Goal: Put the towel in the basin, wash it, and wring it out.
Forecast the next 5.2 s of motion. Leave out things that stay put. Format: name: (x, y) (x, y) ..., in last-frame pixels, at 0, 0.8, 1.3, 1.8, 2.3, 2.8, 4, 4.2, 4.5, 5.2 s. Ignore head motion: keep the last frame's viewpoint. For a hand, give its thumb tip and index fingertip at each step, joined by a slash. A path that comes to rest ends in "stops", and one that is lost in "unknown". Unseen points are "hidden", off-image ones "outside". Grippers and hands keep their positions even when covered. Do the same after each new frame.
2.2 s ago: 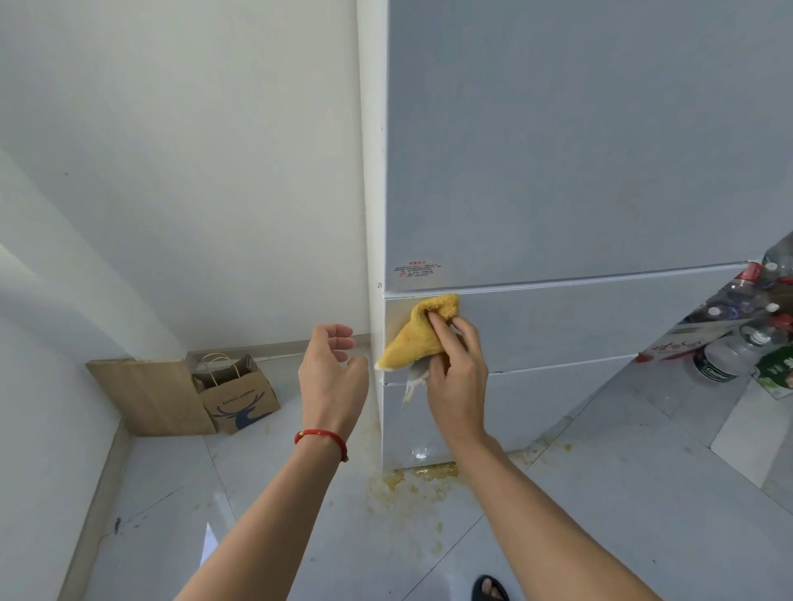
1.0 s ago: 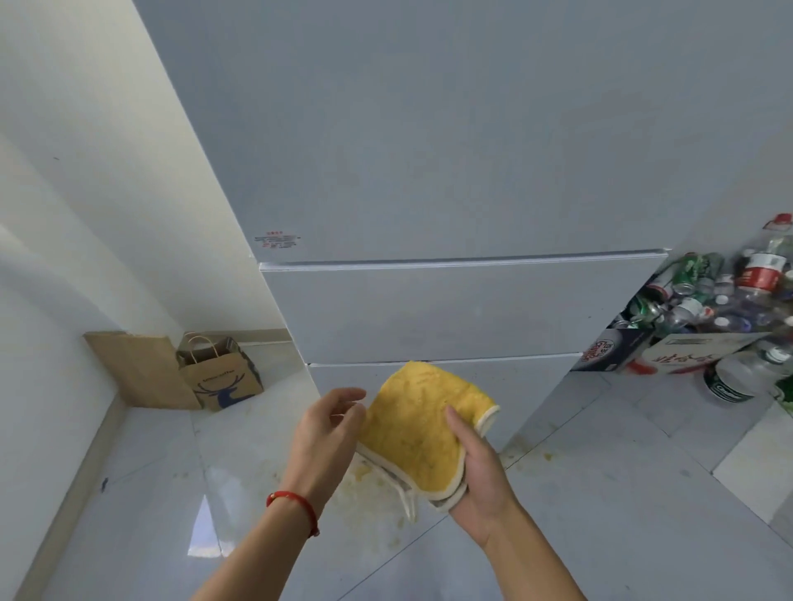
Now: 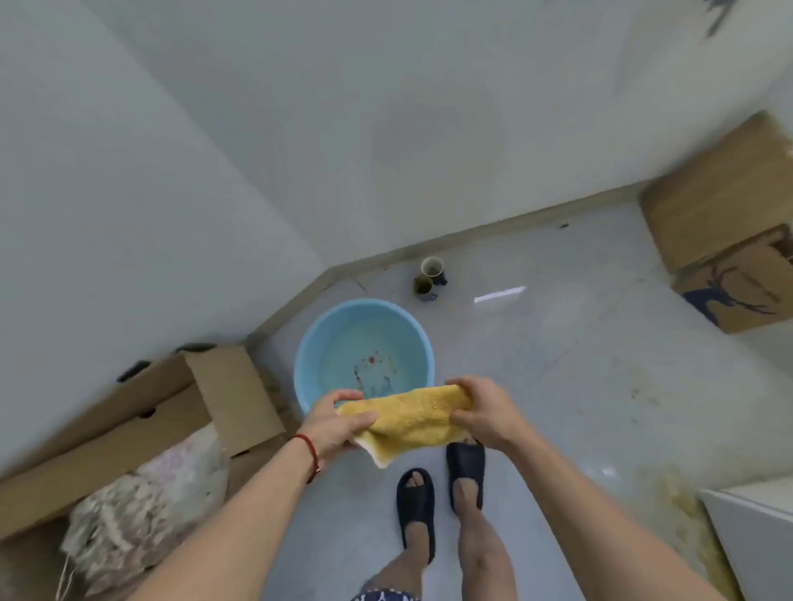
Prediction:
yellow towel: (406, 420) (366, 377) (366, 387) (358, 376) (364, 382) (364, 383) (358, 371) (364, 383) (359, 381) (358, 384)
left hand: (378, 426)/(365, 405) (353, 374)/(347, 372) (357, 374)/(362, 377) (348, 364)/(358, 370) (341, 380)/(354, 388) (344, 376)/(356, 385) (346, 371)/(365, 381) (347, 374)/(361, 390) (339, 382)/(349, 384) (338, 376)/(352, 381)
right hand: (454, 417)/(444, 387) (362, 360)/(376, 342) (351, 362)/(365, 366) (349, 365)/(350, 373) (362, 364)/(366, 358) (354, 358)/(365, 360) (346, 370)/(351, 378) (350, 365)/(360, 366) (358, 370)/(365, 365) (361, 363)/(367, 361)

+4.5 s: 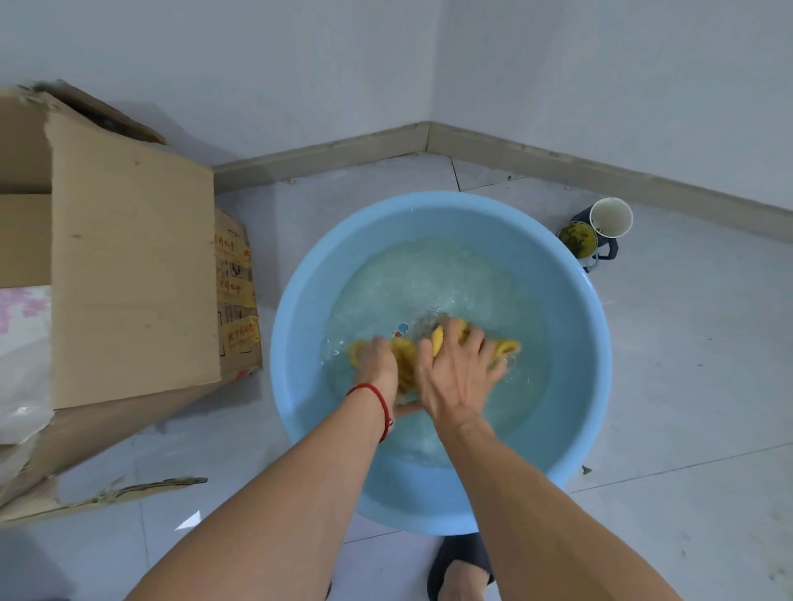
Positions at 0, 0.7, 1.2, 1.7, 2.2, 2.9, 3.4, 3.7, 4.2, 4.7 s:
yellow towel: (415, 357) (412, 363) (435, 385) (494, 409) (527, 406) (476, 390) (518, 393) (548, 442) (470, 389) (464, 355)
left hand: (377, 338)/(390, 348) (384, 329)/(399, 348) (428, 338)/(424, 361) (519, 409)/(527, 402) (520, 500)/(533, 428) (426, 350)/(439, 348) (426, 347)/(451, 338) (435, 281)/(442, 313) (431, 441)/(427, 427) (436, 411)/(430, 356)
right hand: (429, 343)/(439, 334) (443, 335)/(447, 330) (460, 332)/(462, 354) (440, 445)/(492, 330) (569, 516)/(551, 409) (481, 439)/(502, 420) (523, 319)/(487, 363) (481, 455)/(393, 408) (491, 369)/(477, 329) (509, 380)/(473, 349)

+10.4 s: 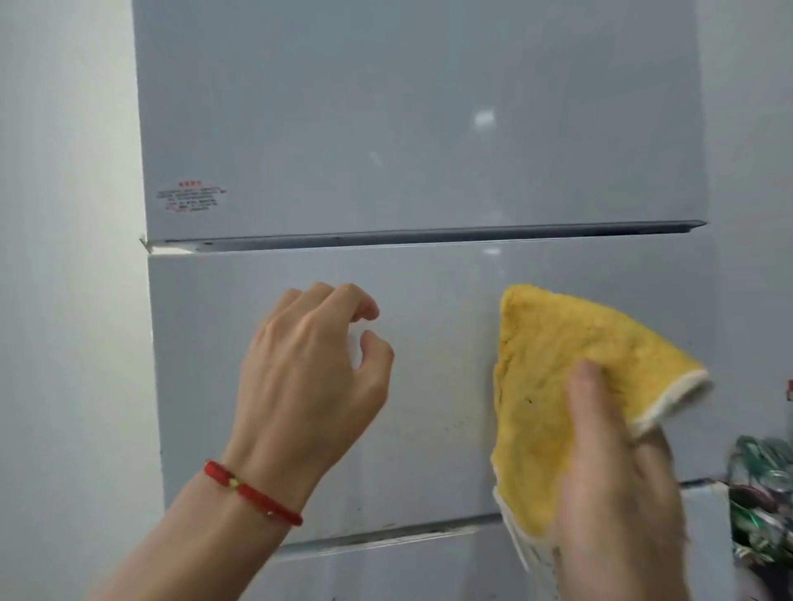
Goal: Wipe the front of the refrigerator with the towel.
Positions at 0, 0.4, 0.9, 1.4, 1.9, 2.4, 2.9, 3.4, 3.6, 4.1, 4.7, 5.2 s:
yellow towel: (570, 397) (430, 306) (610, 281) (638, 336) (688, 391) (506, 343) (225, 381) (193, 413) (345, 419) (234, 517) (395, 446) (646, 426)
left hand: (369, 336)/(375, 323) (318, 317)/(337, 279) (427, 300)/(432, 254) (450, 288)/(443, 245) (422, 336)/(435, 272) (192, 471)/(139, 394) (122, 450)/(120, 390) (68, 445)/(72, 398) (138, 461)/(141, 442) (95, 558)/(147, 532) (291, 566)/(332, 480) (384, 549)/(400, 430)
right hand: (572, 343)/(538, 345) (376, 340)/(408, 266) (560, 280)/(624, 225) (594, 328)/(661, 282) (650, 378)/(714, 331) (460, 361)/(502, 279) (198, 437)/(156, 364) (145, 470)/(123, 390) (306, 464)/(307, 381) outside/(144, 527) (338, 496)/(366, 411) (620, 406)/(696, 392)

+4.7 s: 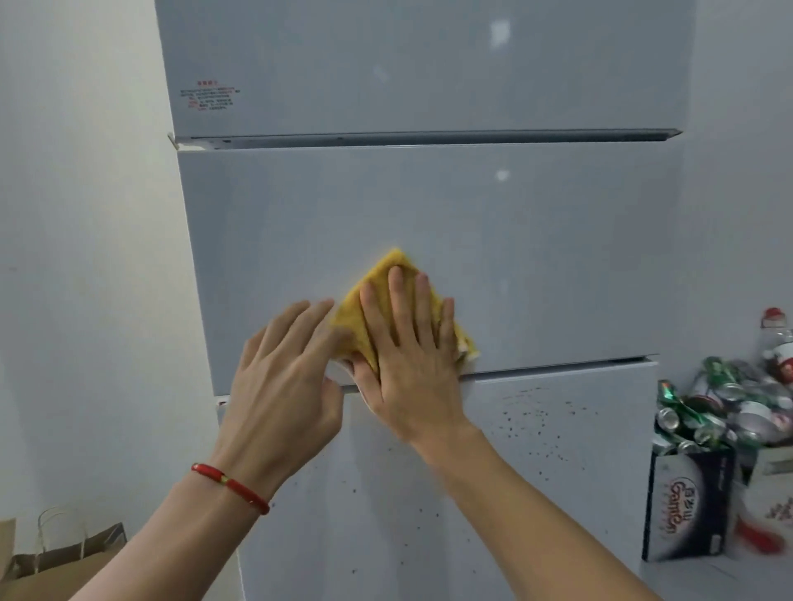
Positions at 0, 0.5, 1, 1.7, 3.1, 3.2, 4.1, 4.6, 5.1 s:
yellow towel: (396, 316) (601, 310) (511, 288) (517, 282) (528, 216) (452, 193) (453, 181) (269, 101) (595, 136)
grey upper refrigerator door: (424, 66) (424, 66) (424, 66) (424, 66) (424, 66) (424, 66) outside outside outside
left hand: (320, 385)/(348, 332) (387, 379)/(400, 301) (387, 412)/(397, 376) (369, 359)/(388, 326) (232, 286)/(247, 249) (220, 286)/(234, 249) (201, 99)/(215, 123) (147, 25)/(132, 49) (173, 59)/(164, 81)
right hand: (352, 351)/(374, 288) (581, 293)/(647, 284) (477, 317)/(500, 252) (495, 312)/(519, 241) (487, 213)/(550, 165) (405, 203)/(456, 141) (422, 185)/(449, 135) (257, 114)/(239, 38) (574, 132)/(597, 79)

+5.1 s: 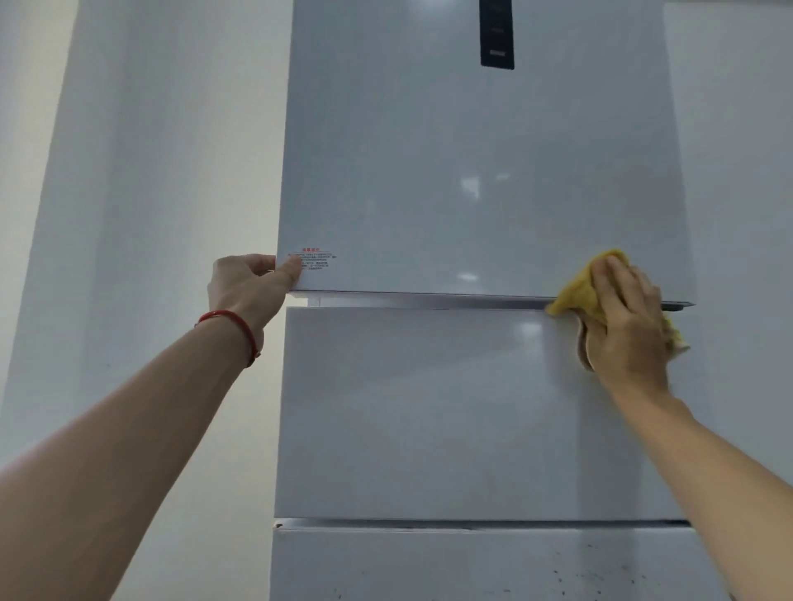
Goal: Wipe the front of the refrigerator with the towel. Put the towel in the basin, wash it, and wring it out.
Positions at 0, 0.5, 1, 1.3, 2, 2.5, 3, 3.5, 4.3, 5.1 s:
yellow towel: (613, 307) (357, 332) (633, 349) (544, 350) (690, 453) (296, 459) (539, 494) hidden hidden hidden
grey upper refrigerator door: (483, 149) (493, 171) (490, 218) (490, 218) (490, 218) (490, 218) (490, 218) hidden hidden hidden
left hand: (301, 255)/(292, 267) (306, 268)/(299, 273) (363, 380)/(368, 339) (289, 395)/(285, 359) (378, 453)/(382, 410) (244, 534)/(231, 497) outside unknown
right hand: (594, 302)/(609, 266) (315, 341)/(335, 293) (598, 352)/(628, 309) (507, 338)/(543, 307) (663, 431)/(710, 415) (276, 491)/(263, 448) (531, 510)/(524, 465) unknown

